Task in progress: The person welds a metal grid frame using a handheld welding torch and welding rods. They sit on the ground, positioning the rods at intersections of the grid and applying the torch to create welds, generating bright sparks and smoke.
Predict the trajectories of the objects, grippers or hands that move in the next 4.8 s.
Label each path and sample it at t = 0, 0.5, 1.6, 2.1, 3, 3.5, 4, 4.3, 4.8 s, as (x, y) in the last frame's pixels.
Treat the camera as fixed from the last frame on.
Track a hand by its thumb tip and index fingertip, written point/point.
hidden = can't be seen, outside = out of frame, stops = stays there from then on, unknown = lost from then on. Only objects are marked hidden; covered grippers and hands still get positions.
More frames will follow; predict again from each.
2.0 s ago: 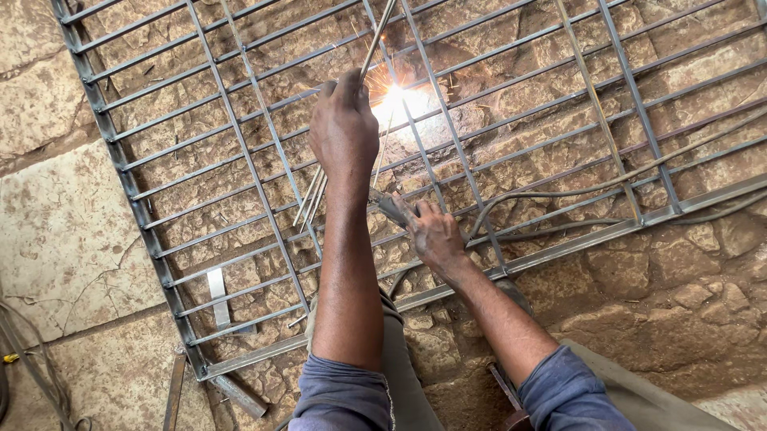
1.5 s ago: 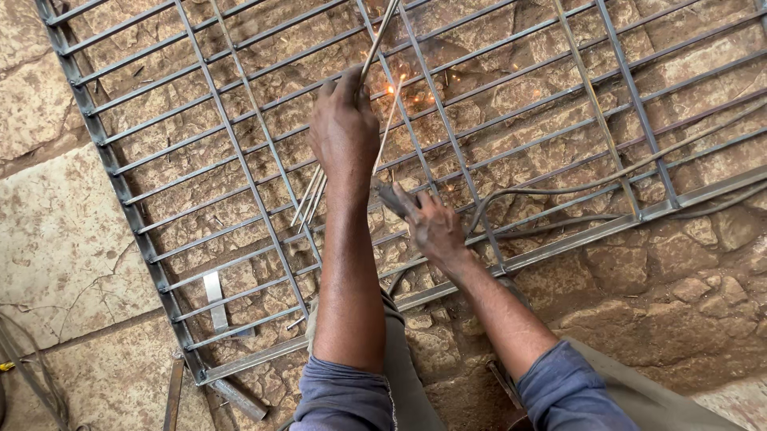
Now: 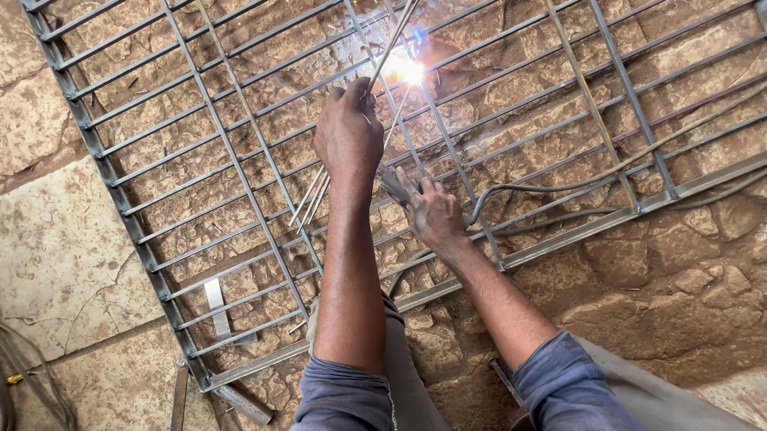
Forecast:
welding electrode holder (torch): (398, 189) (399, 190) (398, 245) (398, 274) stops
bunch of welding rods: (355, 114) (357, 116) (354, 131) (355, 136) stops
left hand: (368, 98)/(364, 82) (371, 104)/(369, 90) (368, 115)/(375, 106) (365, 119)/(375, 116) (373, 122)/(378, 110) (377, 121)/(380, 111) (377, 121)/(380, 109) (376, 123)/(379, 111) (369, 130)/(379, 115)
right hand: (410, 208)/(400, 170) (411, 208)/(402, 171) (417, 262)/(396, 234) (421, 287)/(397, 260) stops

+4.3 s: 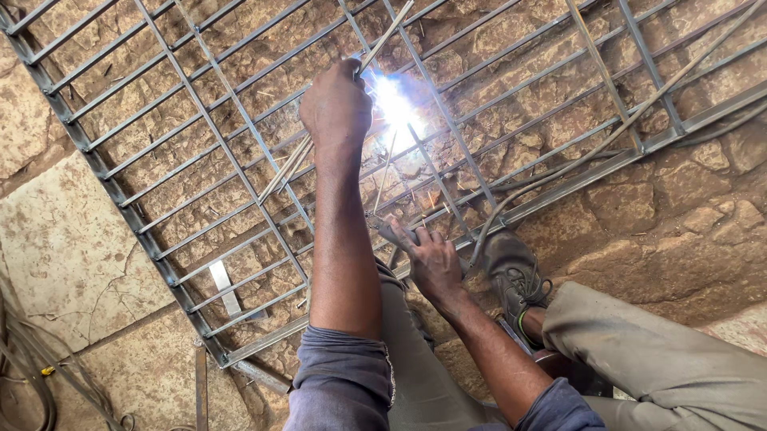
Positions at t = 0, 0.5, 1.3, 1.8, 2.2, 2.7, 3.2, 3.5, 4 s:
welding electrode holder (torch): (399, 237) (400, 236) (407, 212) (408, 210) stops
right hand: (419, 247)/(395, 223) (420, 250)/(395, 219) (427, 228)/(414, 200) (429, 226)/(412, 198) (431, 226)/(416, 199) (434, 225)/(417, 199) (426, 226)/(416, 192) stops

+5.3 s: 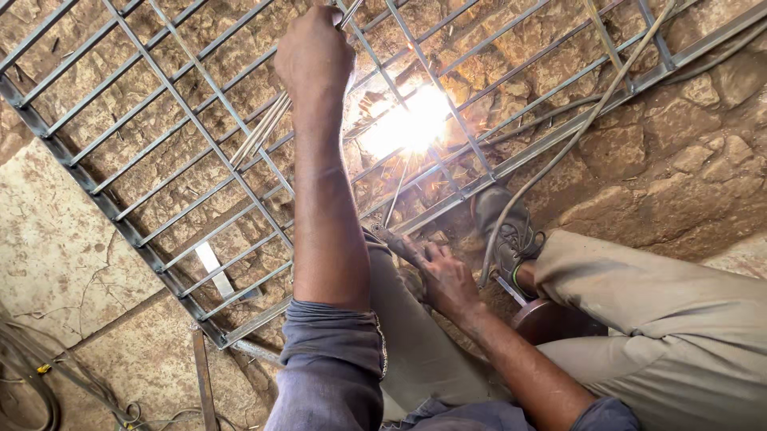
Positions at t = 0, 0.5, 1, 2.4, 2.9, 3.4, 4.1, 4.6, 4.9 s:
welding electrode holder (torch): (405, 249) (406, 248) (406, 249) (419, 218) (421, 217) (422, 219) (427, 220) (434, 206) (735, 142)
bunch of welding rods: (306, 72) (307, 72) (309, 70) (305, 73) (306, 72) (307, 72) (316, 69) (324, 47) (320, 51)
left hand: (327, 32)/(337, 15) (330, 33)/(343, 19) (330, 36)/(343, 16) (326, 27)/(336, 20) (329, 36)/(342, 32) (332, 36)/(342, 22) (339, 31)/(353, 22) outside outside
right hand: (421, 281)/(404, 232) (416, 277)/(407, 232) (428, 279)/(408, 235) (441, 247)/(424, 208) (439, 238)/(422, 201) (436, 243)/(426, 205) (441, 242)/(427, 204) (464, 238)/(453, 197) (728, 194)/(740, 162)

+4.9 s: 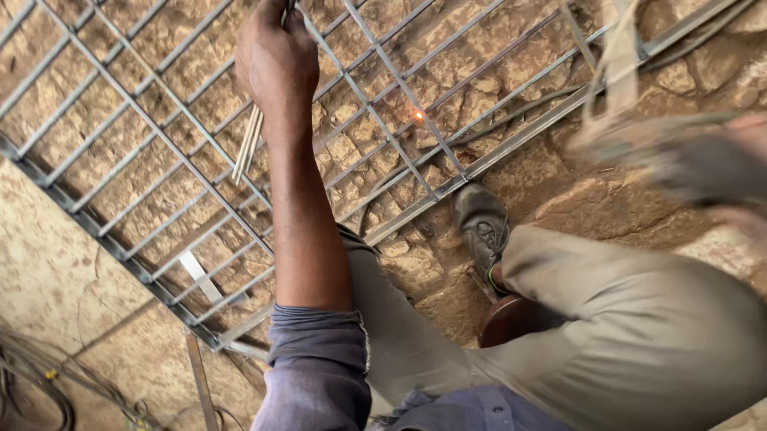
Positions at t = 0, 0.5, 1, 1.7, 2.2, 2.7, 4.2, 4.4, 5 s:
welding electrode holder (torch): (683, 156) (543, 204) (529, 193) (526, 192) (524, 194) (524, 193) (552, 188) (553, 188) (561, 182)
bunch of welding rods: (268, 69) (284, 105) (327, 135) (322, 131) (320, 135) (317, 137) (319, 148) (312, 154) (442, 292)
left hand: (289, 9)/outside (317, 41)/(312, 50) (356, 106)/(360, 97) (346, 103)/(350, 105) (340, 108)/(352, 101) (343, 109)/(347, 104) (361, 131)/(353, 127) (369, 171)/(352, 167) (473, 322)/(458, 305)
right hand: (674, 209)/(688, 175) (539, 235)/(553, 184) (521, 220)/(533, 173) (517, 220)/(527, 173) (517, 221)/(529, 173) (520, 219)/(527, 172) (542, 206)/(552, 167) (544, 203)/(555, 162) (558, 186)/(554, 158)

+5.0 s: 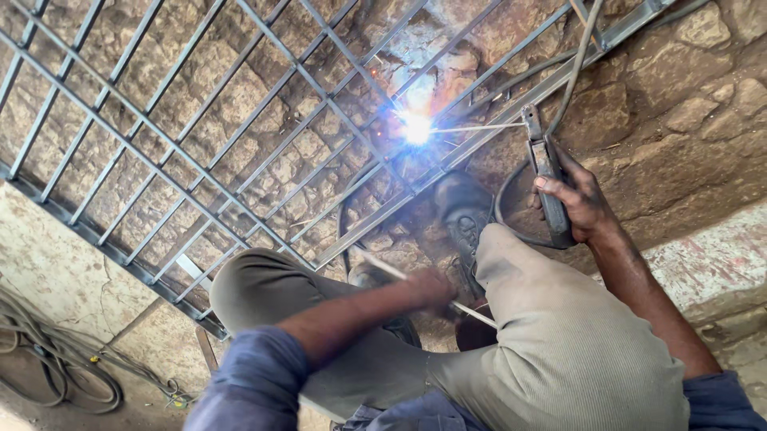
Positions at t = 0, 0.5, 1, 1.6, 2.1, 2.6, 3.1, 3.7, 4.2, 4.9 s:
welding electrode holder (torch): (546, 177) (550, 169) (548, 131) outside (222, 46) (221, 13) (137, 91) (175, 145) (179, 141) (179, 140)
bunch of welding rods: (428, 291) (423, 317) (428, 289) (405, 272) (423, 268) (209, 314) outside outside outside outside
left hand: (458, 323)/(446, 303) (449, 337)/(451, 335) (445, 307)/(435, 298) (436, 283)/(427, 282) (461, 274)/(456, 263) (280, 294)/(257, 291) outside outside outside outside
right hand: (540, 183)/(540, 147) (545, 172)/(538, 152) (566, 148)/(560, 126) (575, 49)/outside (191, 96)/outside outside (105, 80)/(129, 76) (153, 155)/(163, 121) (163, 156)/(169, 96) (163, 157)/(170, 99)

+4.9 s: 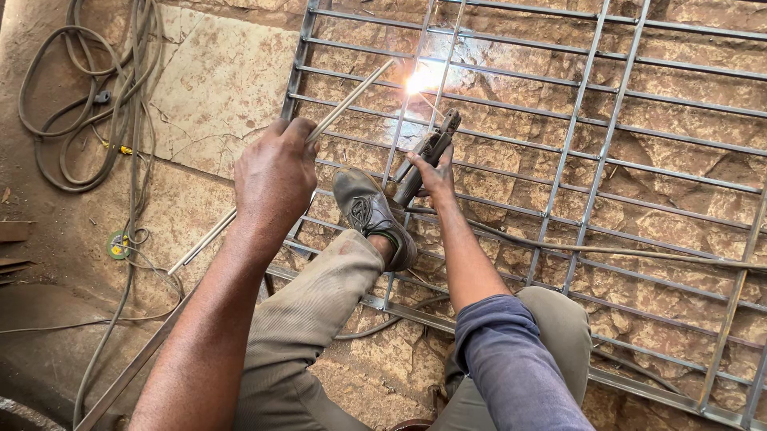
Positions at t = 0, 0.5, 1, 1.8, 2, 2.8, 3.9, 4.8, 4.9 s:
welding electrode holder (torch): (425, 158) (428, 158) (430, 159) (447, 162) (447, 163) (452, 164) (420, 211) stops
bunch of welding rods: (282, 166) (284, 168) (285, 170) (289, 171) (287, 171) (278, 179) (269, 179) stops
right hand: (410, 156)/(449, 138) (415, 157)/(446, 144) (420, 157)/(444, 142) (435, 159)/(465, 148) (437, 160)/(463, 148) (451, 153)/(458, 151) (413, 203)/(426, 194) (409, 205)/(434, 190) (410, 206)/(436, 191)

